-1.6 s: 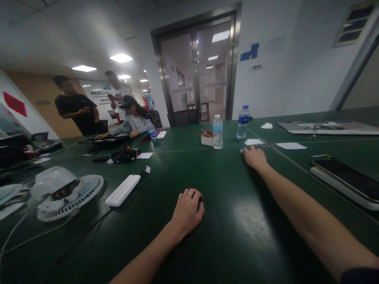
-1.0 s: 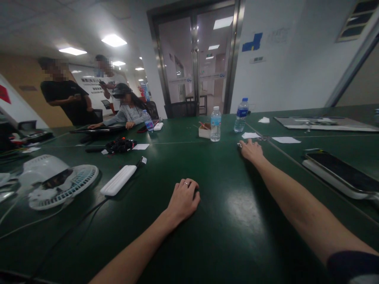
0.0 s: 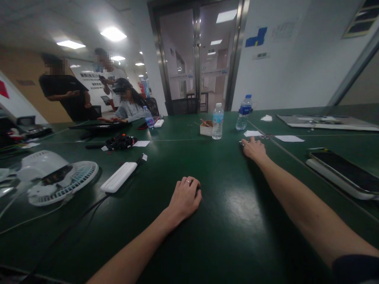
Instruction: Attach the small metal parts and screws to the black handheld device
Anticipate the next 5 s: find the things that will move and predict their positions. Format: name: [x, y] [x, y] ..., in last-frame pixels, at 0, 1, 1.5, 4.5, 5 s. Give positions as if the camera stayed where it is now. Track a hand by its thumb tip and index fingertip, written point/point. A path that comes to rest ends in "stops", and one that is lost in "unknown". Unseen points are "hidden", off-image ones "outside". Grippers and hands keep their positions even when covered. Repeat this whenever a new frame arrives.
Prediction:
left hand: [200, 191]/[201, 187] [202, 192]/[202, 187] [202, 192]/[202, 188] [206, 198]/[210, 182] [205, 196]/[207, 180]
right hand: [244, 144]/[243, 141] [245, 144]/[243, 142] [244, 145]/[242, 141] [259, 144]/[260, 145] [261, 145]/[266, 147]

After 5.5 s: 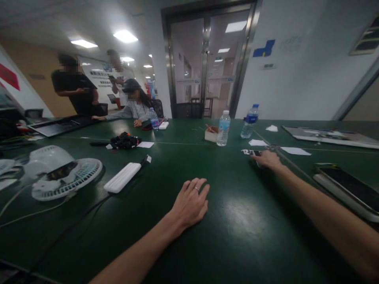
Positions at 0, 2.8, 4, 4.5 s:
black and silver handheld device: [258, 157] hidden [209, 217] [209, 214]
small metal parts: [246, 151] [246, 151] [242, 153] [228, 160]
left hand: [208, 202]/[211, 186] [205, 194]/[206, 183] [209, 199]/[213, 194] [209, 199]/[212, 194]

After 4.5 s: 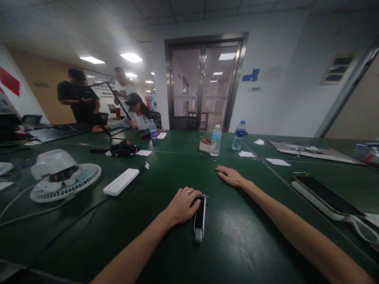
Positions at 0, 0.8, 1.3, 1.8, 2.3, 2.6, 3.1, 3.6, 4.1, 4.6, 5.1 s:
small metal parts: [220, 169] [223, 199] [223, 199] [220, 197] [221, 193] [221, 192] [234, 197] stops
left hand: [200, 201]/[204, 197] [201, 203]/[203, 198] [201, 203]/[204, 199] [201, 201]/[203, 198] [204, 199]/[203, 197] [205, 198]/[203, 197] [202, 200]/[200, 197] [200, 203]/[198, 199] stops
right hand: [219, 174]/[215, 169] [219, 173]/[221, 166] [204, 165]/[205, 161] [216, 182]/[213, 178] [233, 191]/[227, 191] [235, 190]/[230, 187] [210, 190]/[206, 188] [208, 193]/[206, 192] [207, 194]/[203, 194] [211, 193]/[205, 193] [210, 199]/[204, 198]

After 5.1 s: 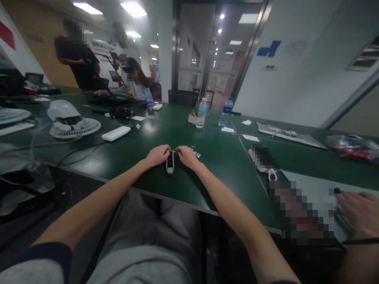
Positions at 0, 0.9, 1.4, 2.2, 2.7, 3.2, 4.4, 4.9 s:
small metal parts: [197, 154] [197, 154] [197, 154] [197, 154] [189, 151] [188, 151] stops
right hand: [179, 151]/[175, 151] [179, 154]/[176, 153] [178, 154]/[176, 153] [175, 153]/[174, 152] [199, 145]/[198, 144] [195, 146]/[192, 145] [192, 148]/[192, 149] [189, 152]/[190, 153]

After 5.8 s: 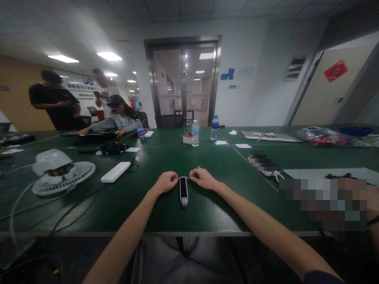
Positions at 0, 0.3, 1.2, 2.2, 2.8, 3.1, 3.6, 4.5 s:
small metal parts: hidden hidden hidden hidden hidden hidden [205, 173] [196, 173]
right hand: [191, 178]/[191, 179] [190, 178]/[190, 179] [190, 179]/[188, 178] [192, 177]/[189, 175] [191, 179]/[189, 178] [189, 179]/[188, 178] [187, 180]/[185, 177] [205, 177]/[205, 173]

